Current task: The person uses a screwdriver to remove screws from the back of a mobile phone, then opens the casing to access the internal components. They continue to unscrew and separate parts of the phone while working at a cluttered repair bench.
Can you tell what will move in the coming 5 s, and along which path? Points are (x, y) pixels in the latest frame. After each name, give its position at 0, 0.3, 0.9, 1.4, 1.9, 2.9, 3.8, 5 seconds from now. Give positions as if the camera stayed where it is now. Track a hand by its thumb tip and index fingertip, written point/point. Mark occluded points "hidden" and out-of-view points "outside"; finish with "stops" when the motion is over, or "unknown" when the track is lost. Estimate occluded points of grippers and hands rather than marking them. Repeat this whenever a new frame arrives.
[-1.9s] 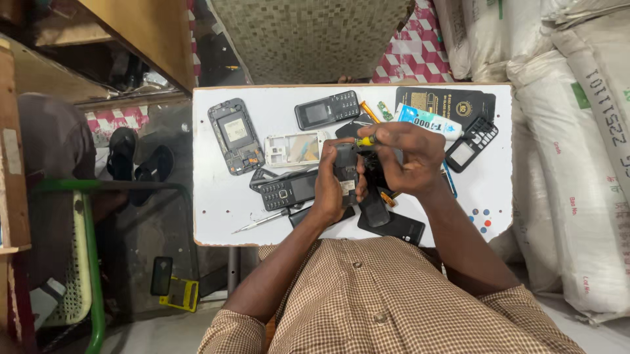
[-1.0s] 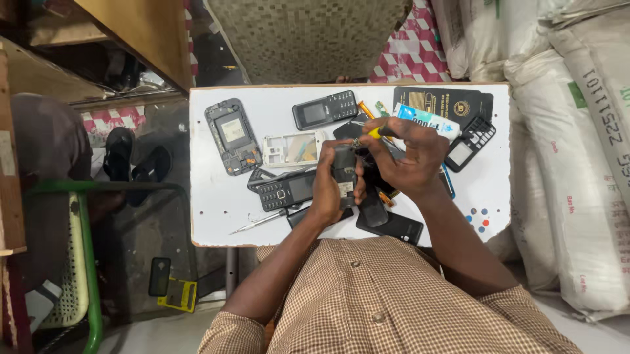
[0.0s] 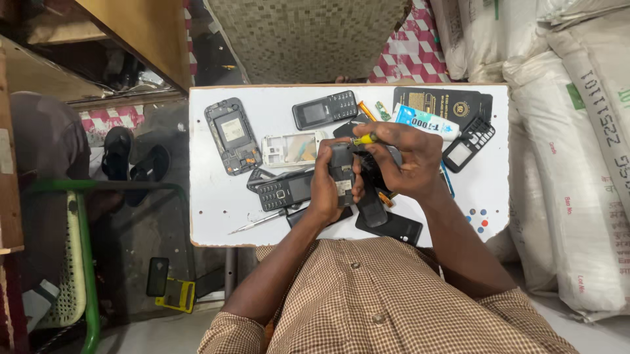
yellow and black screwdriver: (367, 140) (367, 131) (369, 136) (374, 132) (371, 133) (369, 132) (364, 137) (375, 129)
right hand: (368, 147)/(381, 129) (365, 143)/(379, 123) (370, 144)/(385, 125) (366, 141)/(385, 121) (362, 145)/(383, 122) (357, 146)/(379, 119) (363, 145)/(372, 125) (364, 142)/(385, 112)

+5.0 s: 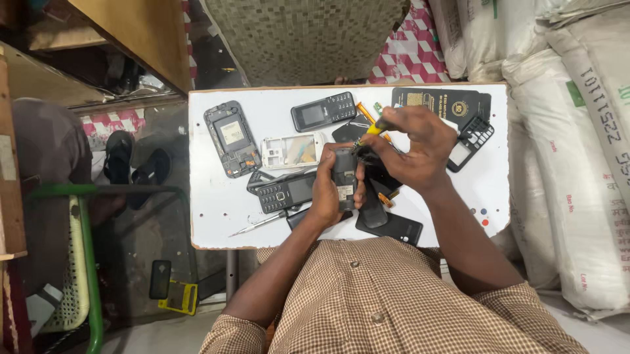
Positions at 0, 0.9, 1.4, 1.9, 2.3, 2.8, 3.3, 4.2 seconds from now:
yellow and black screwdriver: (375, 129) (379, 134) (371, 138) (368, 143) (368, 142) (373, 138) (375, 136) (391, 126)
right hand: (365, 142)/(385, 112) (369, 147)/(393, 121) (367, 148)/(383, 126) (368, 152)/(379, 128) (368, 153)/(379, 128) (369, 154)/(388, 123) (370, 151)/(386, 128) (397, 131)/(421, 104)

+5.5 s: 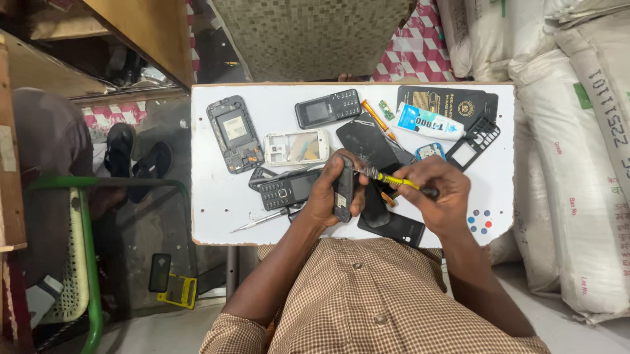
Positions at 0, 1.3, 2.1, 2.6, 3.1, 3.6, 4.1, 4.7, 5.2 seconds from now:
yellow and black screwdriver: (397, 182) (397, 183) (396, 184) (400, 181) (395, 176) (400, 172) stops
phone body with blue circuit board: (345, 189) (351, 191) (354, 191) (358, 185) (365, 178) (368, 185) (362, 186) (342, 183) (337, 182)
dark grey phone back housing: (343, 189) (349, 191) (353, 191) (359, 184) (369, 175) (376, 183) (382, 178) (400, 180) (385, 177)
left hand: (335, 157)/(353, 167) (351, 164)/(364, 170) (337, 151)/(375, 173) (335, 152)/(368, 154) (346, 169)/(356, 150) (355, 184)/(364, 155) (331, 173)/(366, 153) (315, 154)/(365, 157) (314, 150)/(359, 157)
right hand: (401, 189)/(414, 182) (410, 191)/(381, 173) (401, 193)/(381, 173) (372, 194)/(386, 173) (365, 194)/(387, 165) (367, 200)/(384, 149) (381, 194)/(393, 157) (420, 165)/(388, 155) (401, 164)/(387, 151)

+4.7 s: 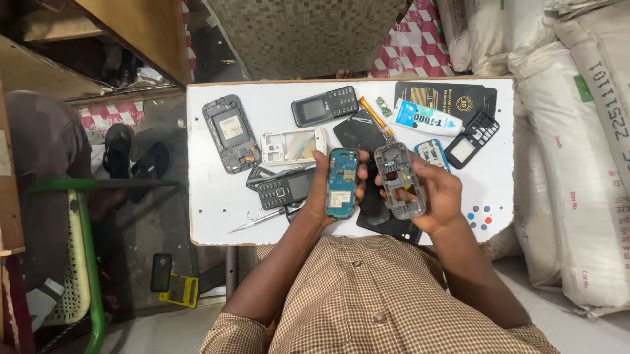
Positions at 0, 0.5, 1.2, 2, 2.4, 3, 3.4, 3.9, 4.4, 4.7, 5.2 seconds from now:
yellow and black screwdriver: (402, 167) (401, 170) (384, 163) (408, 181) (400, 181) (397, 177) (409, 181) (410, 178) (421, 176) (423, 177) (423, 181)
phone body with blue circuit board: (342, 183) (336, 182) (334, 183) (342, 186) (344, 188) (346, 186) (348, 189) (348, 187) (352, 192) stops
dark grey phone back housing: (400, 180) (385, 176) (373, 183) (379, 190) (379, 190) (379, 190) hidden hidden hidden hidden hidden
left hand: (314, 154)/(364, 157) (313, 150)/(359, 157) (312, 153)/(354, 156) (318, 162)/(362, 163) (324, 163)/(366, 166) (325, 158)/(370, 162) (329, 155)/(374, 165) (331, 151)/(374, 161) (346, 151)/(382, 169) stops
right hand: (419, 165)/(388, 154) (401, 163)/(387, 150) (375, 167)/(377, 153) (396, 184)/(396, 168) (396, 188)/(393, 176) (396, 184)/(391, 177) (395, 183)/(392, 172) (398, 180)/(394, 170) (414, 181)/(406, 172) (413, 184)/(404, 173) (415, 188)/(404, 175)

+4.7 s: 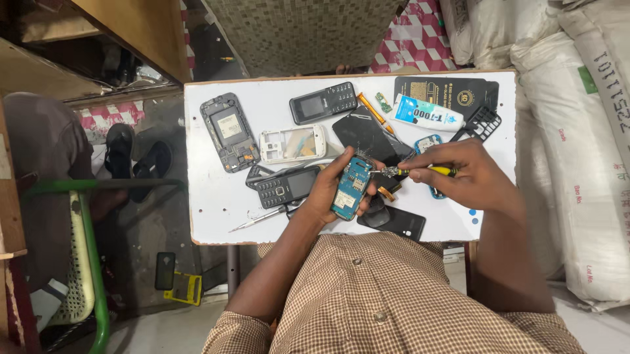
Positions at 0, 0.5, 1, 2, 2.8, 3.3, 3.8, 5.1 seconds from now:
yellow and black screwdriver: (423, 171) (424, 175) (418, 190) (410, 192) (407, 192) (412, 198) (405, 198) (404, 202)
left hand: (345, 147)/(381, 164) (347, 147)/(380, 165) (334, 143)/(369, 156) (337, 144)/(371, 158) (337, 142)/(371, 159) (344, 143)/(377, 158) (346, 142)/(379, 162) (336, 140)/(371, 155)
right hand: (414, 178)/(404, 167) (415, 182)/(404, 169) (408, 195)/(400, 182) (400, 197)/(392, 187) (402, 196)/(394, 186) (401, 203)/(392, 192) (402, 199)/(392, 193) (409, 213)/(403, 202)

